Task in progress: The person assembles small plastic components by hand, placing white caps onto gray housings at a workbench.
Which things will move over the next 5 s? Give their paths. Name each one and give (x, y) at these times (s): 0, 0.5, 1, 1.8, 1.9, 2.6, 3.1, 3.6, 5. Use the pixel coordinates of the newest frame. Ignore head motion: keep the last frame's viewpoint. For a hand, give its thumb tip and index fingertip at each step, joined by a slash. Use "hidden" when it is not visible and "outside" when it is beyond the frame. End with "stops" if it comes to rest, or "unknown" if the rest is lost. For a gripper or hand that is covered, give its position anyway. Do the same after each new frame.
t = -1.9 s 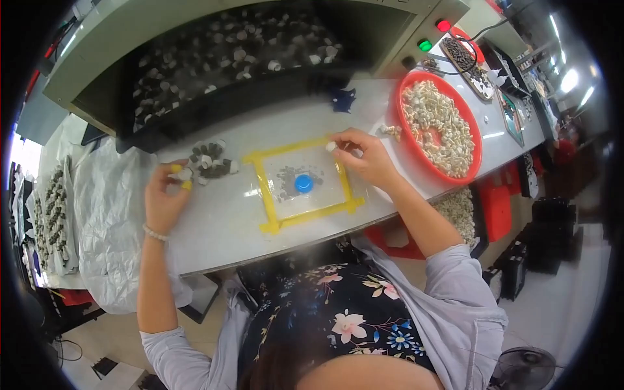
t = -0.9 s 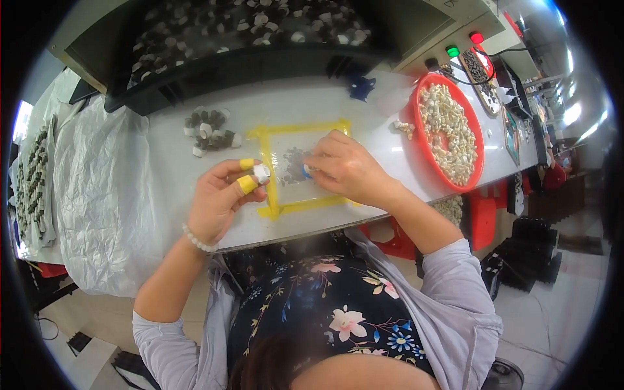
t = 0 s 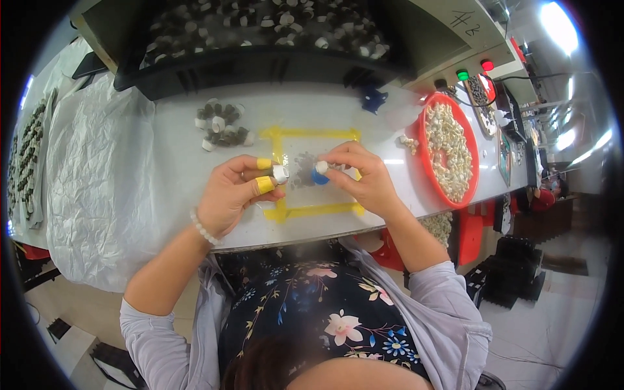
gray housing with white end: (278, 175) (276, 173) (275, 174) (107, 113) (115, 104) (117, 103) (115, 109) hidden hidden
small white cap: (322, 168) (292, 167) (287, 171) (114, 103) (122, 95) hidden hidden hidden hidden
left hand: (269, 178)/(271, 164) (266, 176)/(270, 165) (269, 174)/(275, 168) (112, 121)/(104, 110) (120, 113)/(113, 102) (125, 104)/(117, 102) (123, 111)/(109, 96) (146, 174)/(136, 164) (439, 351)/(433, 352)
right hand: (330, 174)/(323, 160) (302, 176)/(293, 158) (296, 178)/(283, 162) (295, 143)/(279, 118) (304, 156)/(290, 129) (396, 201)/(395, 187) (411, 193)/(414, 183) (404, 189)/(407, 183) (338, 382)/(332, 381)

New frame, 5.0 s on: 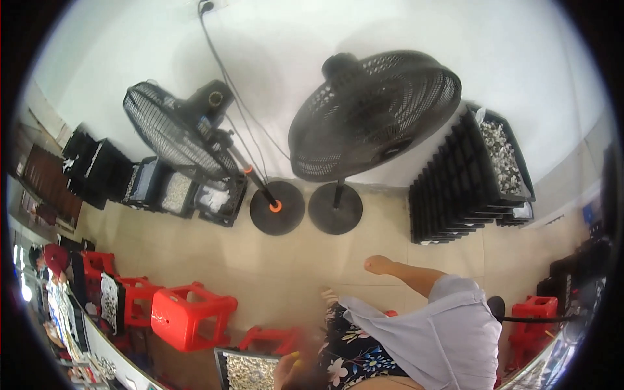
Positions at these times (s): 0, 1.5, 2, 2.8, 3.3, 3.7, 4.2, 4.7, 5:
black fan plug with cord: (207, 7) outside (216, 1) (222, 2) outside (508, 24) hidden hidden hidden
left hand: (295, 363)/(294, 351) (259, 219)/(267, 214) unknown
right hand: (365, 268)/(369, 268) (202, 6)/(214, 7) (220, 7)/(222, 7) (202, 6)/(204, 8) outside (519, 25)/(519, 29) (450, 169)/(448, 169) (339, 249)/(343, 254) (307, 255)/(312, 255)

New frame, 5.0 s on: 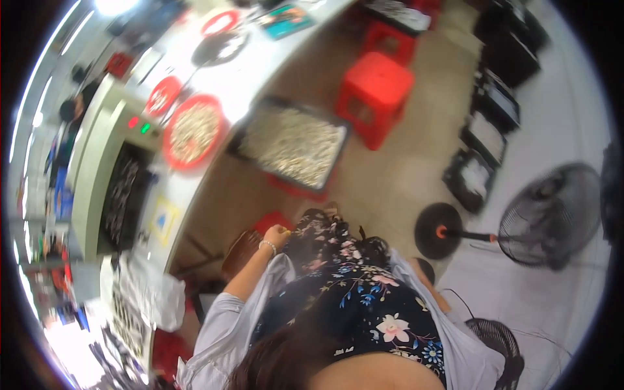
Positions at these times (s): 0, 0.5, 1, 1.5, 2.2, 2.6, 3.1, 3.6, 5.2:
small white cap: hidden hidden hidden hidden hidden hidden hidden (170, 183) (162, 226)
left hand: (289, 233)/(286, 233) (289, 277)/(289, 280) (262, 223)/(268, 225) (247, 210)/(252, 209) (249, 241)/(254, 240) (221, 249)/(224, 242) (194, 294)/(196, 288) (170, 296)/(167, 291) (163, 244)/(160, 238)
right hand: (400, 258)/(397, 263) (338, 209)/(342, 210) (300, 208)/(302, 209) (280, 214)/(280, 217) (252, 239)/(254, 241) (186, 199)/(187, 197) (173, 175)/(169, 171) (172, 185)/(169, 181) (165, 226)/(161, 224)

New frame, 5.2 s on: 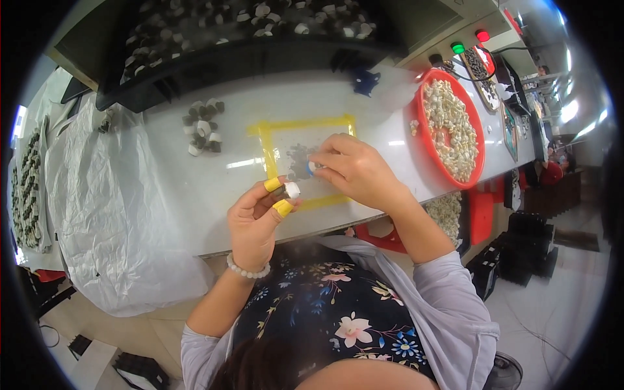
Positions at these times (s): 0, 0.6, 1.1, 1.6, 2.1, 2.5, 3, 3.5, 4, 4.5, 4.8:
gray housing with white end: (288, 191) (287, 190) (290, 188) (300, 191) (297, 193) (107, 194) (61, 167) (56, 147) (61, 146) (58, 146) (55, 147)
small white cap: (313, 167) (311, 169) (324, 164) (318, 182) (311, 188) (125, 175) hidden hidden hidden hidden hidden
left hand: (286, 204)/(280, 177) (284, 203)/(278, 180) (286, 199)/(281, 177) (293, 200)/(288, 180) (296, 200)/(293, 188) (119, 206)/(110, 191) (62, 164)/(55, 155) (60, 145)/(56, 140) (66, 147)/(63, 140) (65, 155)/(53, 140) (202, 215)/(188, 189)
right hand: (322, 173)/(316, 162) (319, 177)/(314, 163) (329, 172)/(322, 158) (323, 191)/(314, 173) (320, 194)/(309, 176) (352, 170)/(338, 148) (348, 181)/(337, 163) unknown

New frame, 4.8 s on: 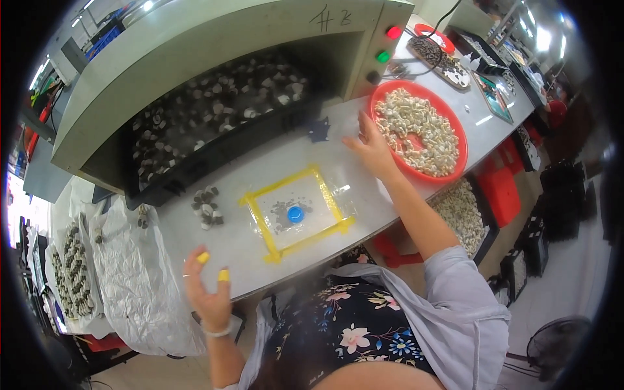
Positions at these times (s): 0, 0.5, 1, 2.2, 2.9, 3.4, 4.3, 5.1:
translucent glue squeeze bottle: (353, 132) (343, 172) (329, 210) (342, 174) (350, 133) stops
left hand: (219, 272)/(204, 255) (245, 256)/(233, 242) (250, 257)/(238, 243) (249, 258)/(237, 243) (239, 260)/(227, 241) (221, 247)/(202, 228) (221, 252)/(211, 232) (214, 249)/(204, 234)
right hand: (345, 139)/(360, 112) (340, 178)/(338, 165) (331, 221)/(332, 203) (337, 186)/(338, 170) (377, 138)/(379, 119) (382, 167)/(373, 153) (384, 168)/(377, 156) (346, 193)/(343, 185)

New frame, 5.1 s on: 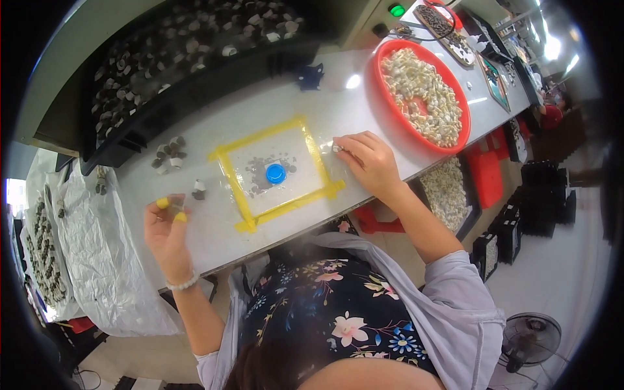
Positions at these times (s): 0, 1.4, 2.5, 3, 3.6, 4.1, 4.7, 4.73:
gray housing with white end: (175, 207) (254, 212) (265, 210) (267, 209) (272, 215) (251, 214) (170, 235) (151, 234)
small white cap: (336, 148) (278, 175) (276, 175) (278, 187) (278, 209) (262, 205) (178, 225) (156, 222)
left hand: (180, 213)/(169, 195) (267, 224)/(250, 203) (266, 220)/(260, 200) (266, 218)/(260, 200) (270, 222)/(267, 210) (257, 219)/(248, 205) (178, 242)/(164, 228) (157, 244)/(143, 231)
right hand: (341, 152)/(339, 142) (288, 179)/(280, 170) (288, 178)/(276, 169) (289, 193)/(274, 178) (288, 215)/(274, 200) (366, 111)/(366, 86) (410, 74)/(418, 65) (410, 73)/(418, 66)

